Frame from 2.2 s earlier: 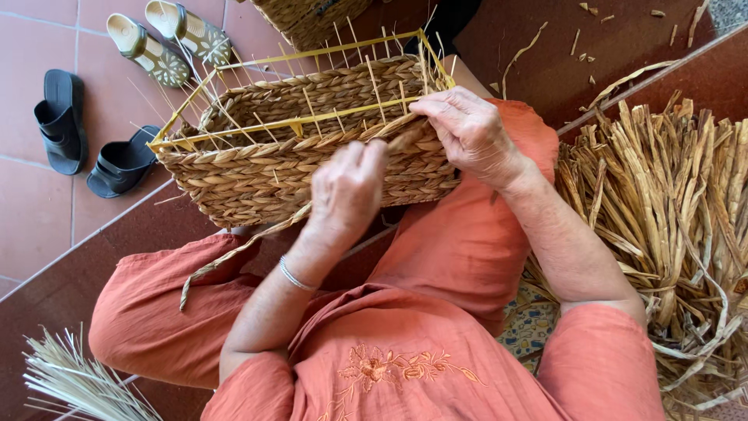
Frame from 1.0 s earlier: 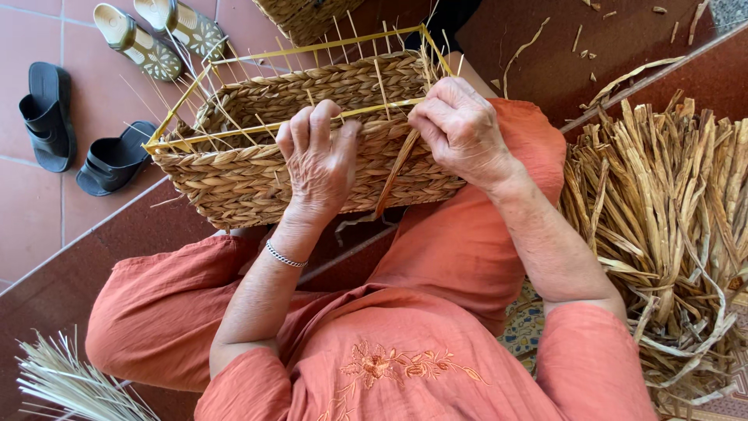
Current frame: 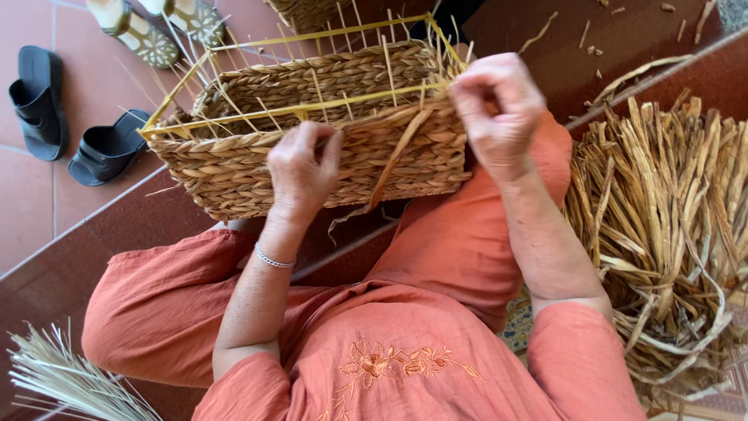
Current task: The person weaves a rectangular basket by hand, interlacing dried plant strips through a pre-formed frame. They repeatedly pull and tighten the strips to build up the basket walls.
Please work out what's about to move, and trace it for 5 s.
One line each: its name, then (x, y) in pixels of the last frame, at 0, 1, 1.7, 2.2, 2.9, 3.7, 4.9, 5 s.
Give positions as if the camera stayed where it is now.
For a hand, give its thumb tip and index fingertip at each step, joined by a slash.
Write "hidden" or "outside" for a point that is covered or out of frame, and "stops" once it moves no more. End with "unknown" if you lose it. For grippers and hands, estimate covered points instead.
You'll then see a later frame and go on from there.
long dried plant strip: hidden (600, 141) (317, 168) (303, 167) (283, 166) (355, 129) (281, 151) (285, 152)
left hand: (340, 128)/(328, 134) (328, 143)/(312, 136) (207, 144)/(223, 142) (66, 196)/(41, 197) (411, 116)/(418, 99) (319, 134)/(331, 115) (417, 159)/(411, 150) (408, 158)/(409, 144)
right hand: (455, 76)/(461, 83) (597, 156)/(598, 158) (403, 219)/(397, 190) (438, 115)/(442, 89) (434, 111)/(437, 107) (404, 133)/(402, 101) (410, 104)/(406, 96) (411, 104)/(406, 98)

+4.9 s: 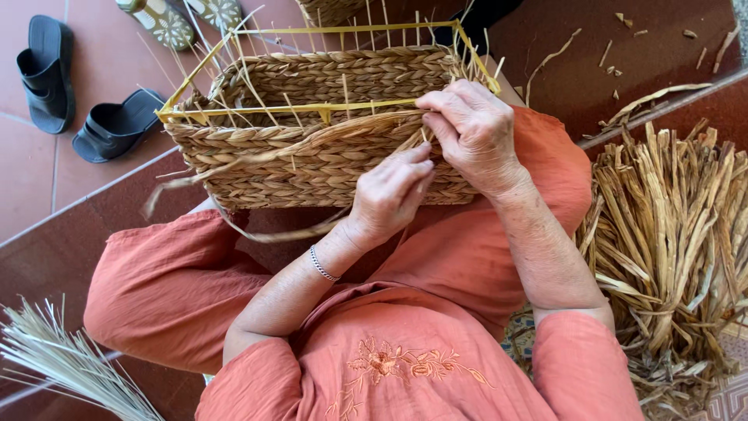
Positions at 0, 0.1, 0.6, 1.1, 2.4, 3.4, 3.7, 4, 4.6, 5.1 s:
rectangular woven basket with yellow frame: (325, 123) (325, 123) (326, 122) (327, 124) (334, 117) (332, 119) (334, 115) stops
long dried plant strip: (292, 149) (297, 150) (315, 173) (269, 173) (324, 148) (295, 162) (285, 157) (287, 128) (298, 145) (334, 129)
left hand: (431, 170)/(426, 161) (421, 168)/(424, 154) (394, 170)/(400, 157) (360, 138)/(346, 143) (411, 120)/(410, 113) (397, 168)/(376, 136) (359, 144)/(368, 121) (376, 158)/(395, 144) (390, 151)/(395, 139) (328, 143)/(327, 129)
right hand: (428, 113)/(426, 105) (430, 114)/(426, 108) (437, 104)/(432, 104) (428, 100)/(432, 98) (428, 100)/(424, 93) (408, 109)/(391, 100) (406, 130)/(392, 106) (404, 110)/(404, 99) (396, 106)/(392, 96) (393, 99)/(399, 101)

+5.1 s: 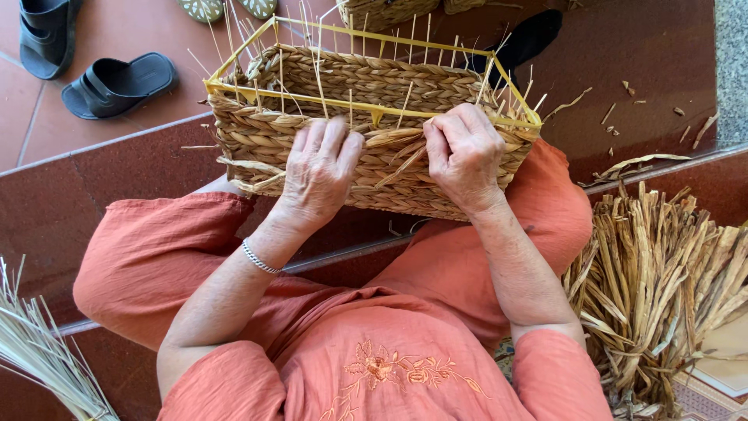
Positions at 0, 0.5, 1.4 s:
long dried plant strip: (362, 140) (318, 150) (321, 121)
left hand: (352, 153)/(355, 139) (355, 188)/(355, 176) (412, 109)/(408, 102)
right hand: (426, 123)/(432, 126) (418, 142)/(409, 125) (422, 131)/(422, 121)

